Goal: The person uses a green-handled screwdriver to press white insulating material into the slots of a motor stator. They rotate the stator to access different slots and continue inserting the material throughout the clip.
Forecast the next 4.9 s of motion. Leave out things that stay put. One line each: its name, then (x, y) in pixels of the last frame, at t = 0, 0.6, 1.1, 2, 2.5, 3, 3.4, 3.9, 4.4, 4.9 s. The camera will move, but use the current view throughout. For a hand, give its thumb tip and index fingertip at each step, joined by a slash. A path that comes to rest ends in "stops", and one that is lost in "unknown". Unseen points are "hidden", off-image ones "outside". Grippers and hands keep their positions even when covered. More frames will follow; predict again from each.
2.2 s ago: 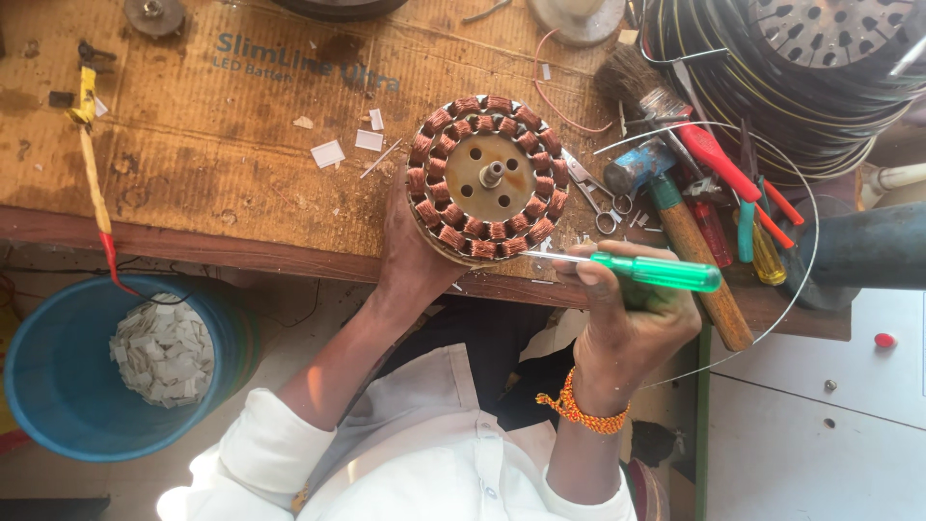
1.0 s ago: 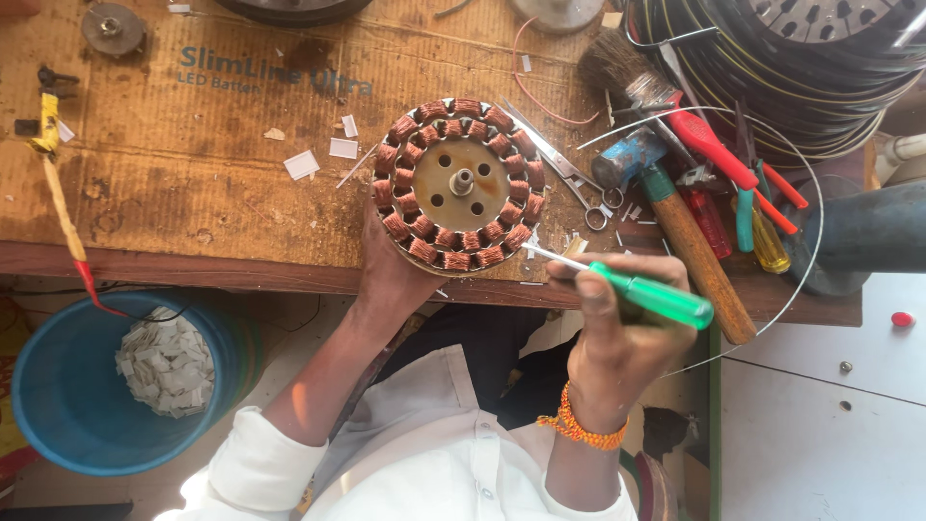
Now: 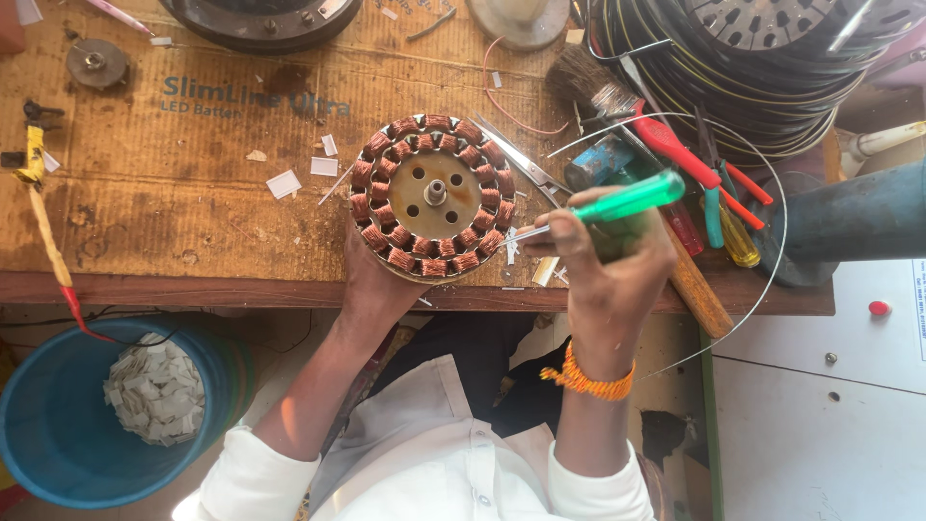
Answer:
green-handled screwdriver: (599, 210) (581, 306) (608, 231) (618, 279) (599, 290) (614, 274) (627, 234) (630, 215) (676, 245) (605, 301)
left hand: (463, 257)/(413, 193) (461, 260)/(428, 208) (455, 251)/(436, 211) (426, 260)/(428, 216) (410, 251)/(415, 222) (420, 259)/(427, 224) (422, 256)/(430, 221) (416, 254)/(421, 216) (454, 247)/(437, 203) (428, 240)/(430, 207)
right hand: (558, 211)/(577, 203) (534, 282)/(570, 272) (578, 225)/(582, 206) (611, 284)/(606, 263) (578, 287)/(586, 266) (569, 270)/(583, 251) (601, 233)/(592, 215) (608, 216)/(591, 195) (662, 245)/(645, 213) (590, 298)/(599, 281)

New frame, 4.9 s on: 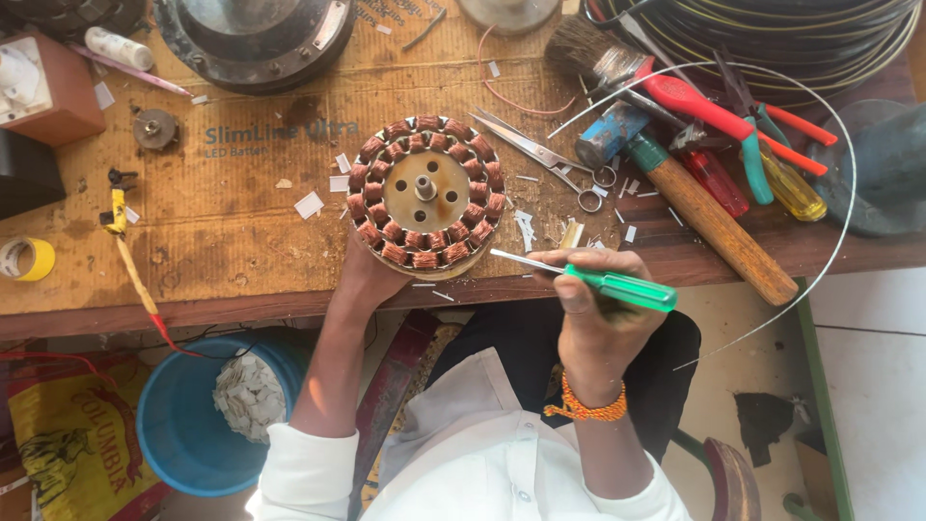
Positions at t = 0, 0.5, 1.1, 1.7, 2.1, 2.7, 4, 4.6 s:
green-handled screwdriver: (586, 276) (563, 288) (576, 262) (583, 234) (548, 300) (579, 260) (585, 245) (594, 232)
left hand: (436, 242)/(429, 210) (438, 244)/(432, 214) (434, 247)/(426, 217) (442, 257)/(431, 222) (445, 248)/(428, 212) (429, 251)/(428, 214) (440, 258)/(436, 224) (460, 250)/(414, 199)
right hand: (565, 275)/(580, 257) (525, 281)/(548, 263) (537, 263)/(553, 240) (549, 231)/(556, 216) (513, 294)/(537, 263) (553, 264)/(554, 241) (545, 249)/(551, 228) (578, 232)/(567, 214)

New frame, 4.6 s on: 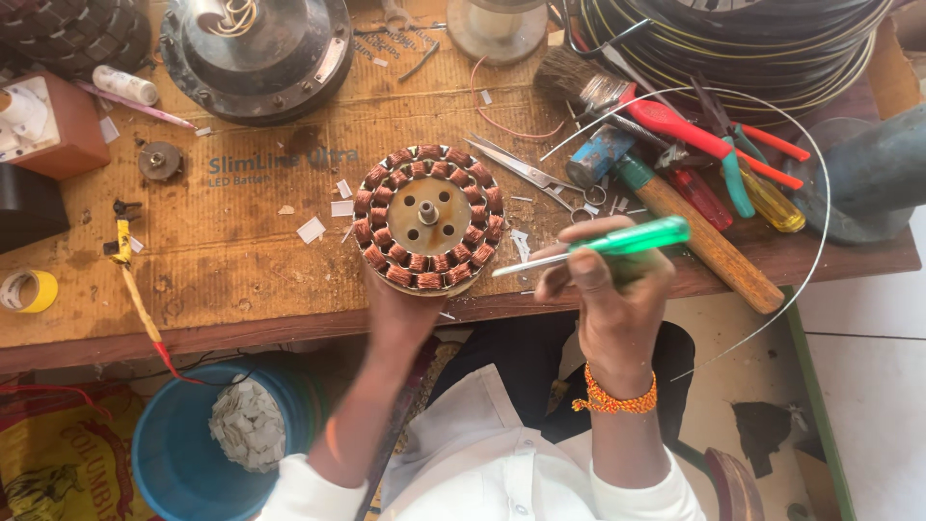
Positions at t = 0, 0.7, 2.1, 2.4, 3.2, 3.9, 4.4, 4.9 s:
green-handled screwdriver: (596, 249) (577, 279) (555, 240) (547, 222) (570, 298) (557, 279) (536, 310) (542, 274)
left hand: (464, 270)/(420, 220) (426, 266)/(417, 230) (438, 275)/(426, 233) (438, 271)/(422, 229) (429, 261)/(424, 232) (430, 267)/(424, 231) (432, 269)/(424, 233) (435, 273)/(424, 233)
right hand: (582, 248)/(570, 233) (560, 283)/(562, 260) (530, 242)/(526, 230) (526, 231)/(522, 219) (552, 297)/(555, 279) (521, 277)/(531, 259) (495, 298)/(513, 277) (507, 272)/(520, 254)

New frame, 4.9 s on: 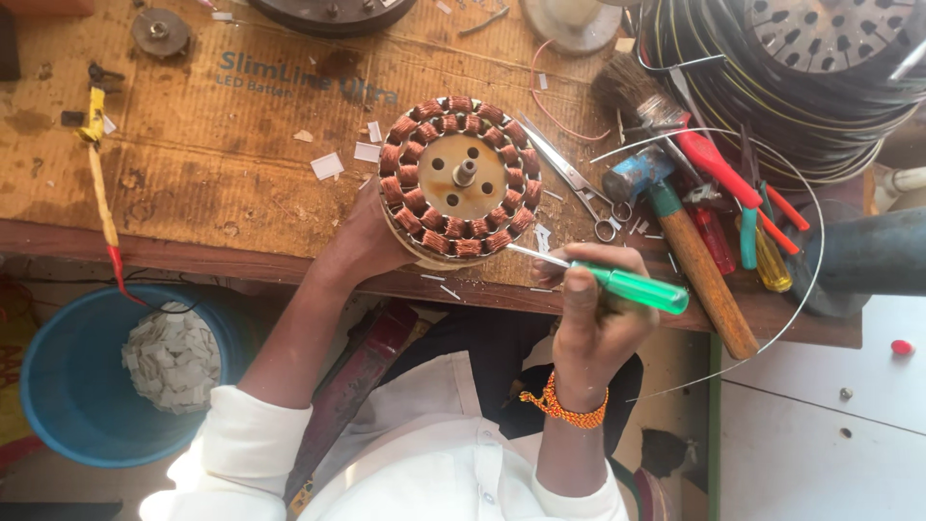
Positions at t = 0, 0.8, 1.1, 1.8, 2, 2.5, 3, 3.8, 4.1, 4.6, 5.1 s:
copper-wound motor stator: (460, 177) (450, 183) (454, 185) (460, 182) (458, 179) (450, 181) (449, 177) (440, 194) (442, 187) stops
green-handled screwdriver: (600, 275) (604, 313) (585, 307) (608, 260) (612, 248) (616, 234) (656, 250) (621, 295) (618, 309) (642, 230) (651, 243)
left hand: (446, 239)/(447, 195) (439, 233)/(444, 209) (439, 235)/(444, 208) (445, 237)/(449, 208) (448, 235)/(452, 202) (442, 234)/(448, 200) (469, 236)/(446, 187) (417, 240)/(428, 208) (420, 240)/(426, 193) (432, 243)/(442, 211) (429, 241)/(436, 202)
right hand: (571, 266)/(574, 247) (601, 317)/(594, 288) (569, 306)/(573, 285) (580, 260)/(579, 243) (597, 247)/(586, 228) (612, 232)/(588, 213) (652, 245)/(627, 226) (611, 294)/(603, 276) (591, 296)/(595, 276) (625, 232)/(603, 219) (652, 246)/(635, 226)

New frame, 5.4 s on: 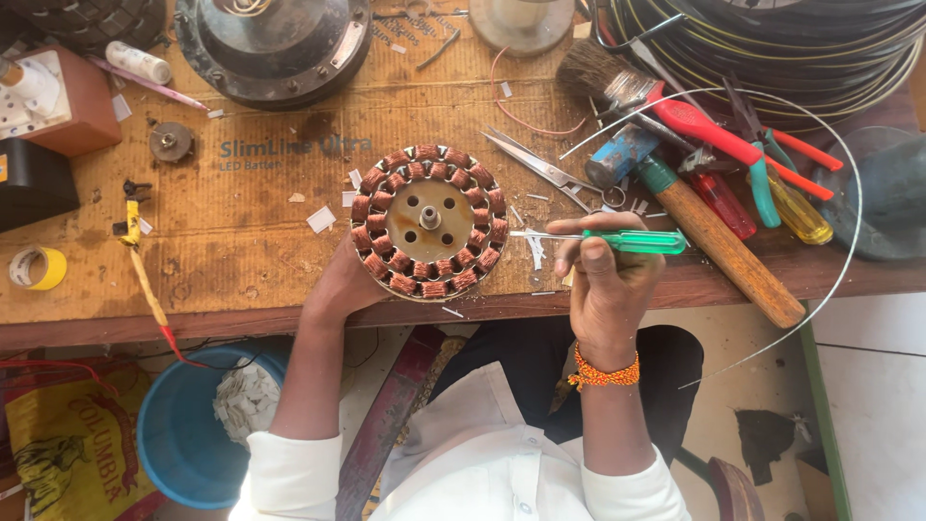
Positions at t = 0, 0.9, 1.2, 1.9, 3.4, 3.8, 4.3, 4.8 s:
green-handled screwdriver: (600, 239) (577, 168) (552, 144) (511, 204) (570, 287) (566, 240) (596, 221) (576, 235)
right hand: (592, 243)/(586, 223) (549, 184)/(544, 156) (524, 176)/(517, 149) (467, 243)/(479, 207) (539, 283)/(552, 264) (540, 243)/(545, 215) (594, 219)/(586, 203) (537, 236)/(553, 211)

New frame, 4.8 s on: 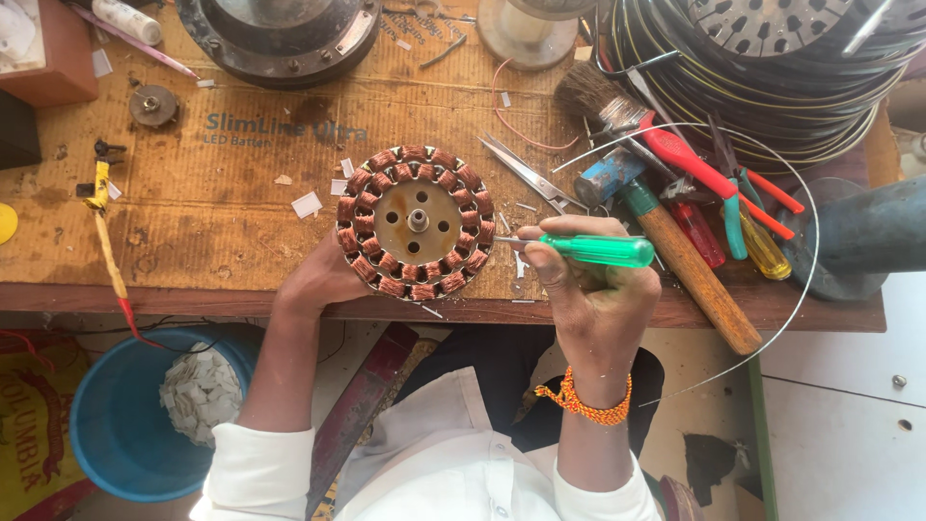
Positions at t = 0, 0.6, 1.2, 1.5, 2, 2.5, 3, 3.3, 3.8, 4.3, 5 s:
green-handled screwdriver: (576, 247) (560, 173) (631, 240) (596, 226) (580, 207) (693, 227) (511, 178) (469, 185) (420, 147) (482, 138) (485, 167)
left hand: (399, 274)/(398, 230) (404, 269)/(406, 229) (335, 258)/(331, 228) (338, 212)/(344, 190) (380, 174)/(394, 147) (314, 171)/(313, 165) (305, 195)/(305, 188) (310, 200)/(311, 194) (313, 199)/(314, 195) (319, 204)/(320, 198) (319, 206)/(320, 200)
right hand: (540, 245)/(554, 223) (535, 179)/(529, 160) (599, 240)/(598, 221) (573, 235)/(583, 222) (564, 214)/(580, 220) (657, 223)/(680, 209) (475, 189)/(505, 162) (435, 198)/(452, 163) (399, 169)/(389, 117) (447, 153)/(457, 122) (462, 180)/(470, 151)

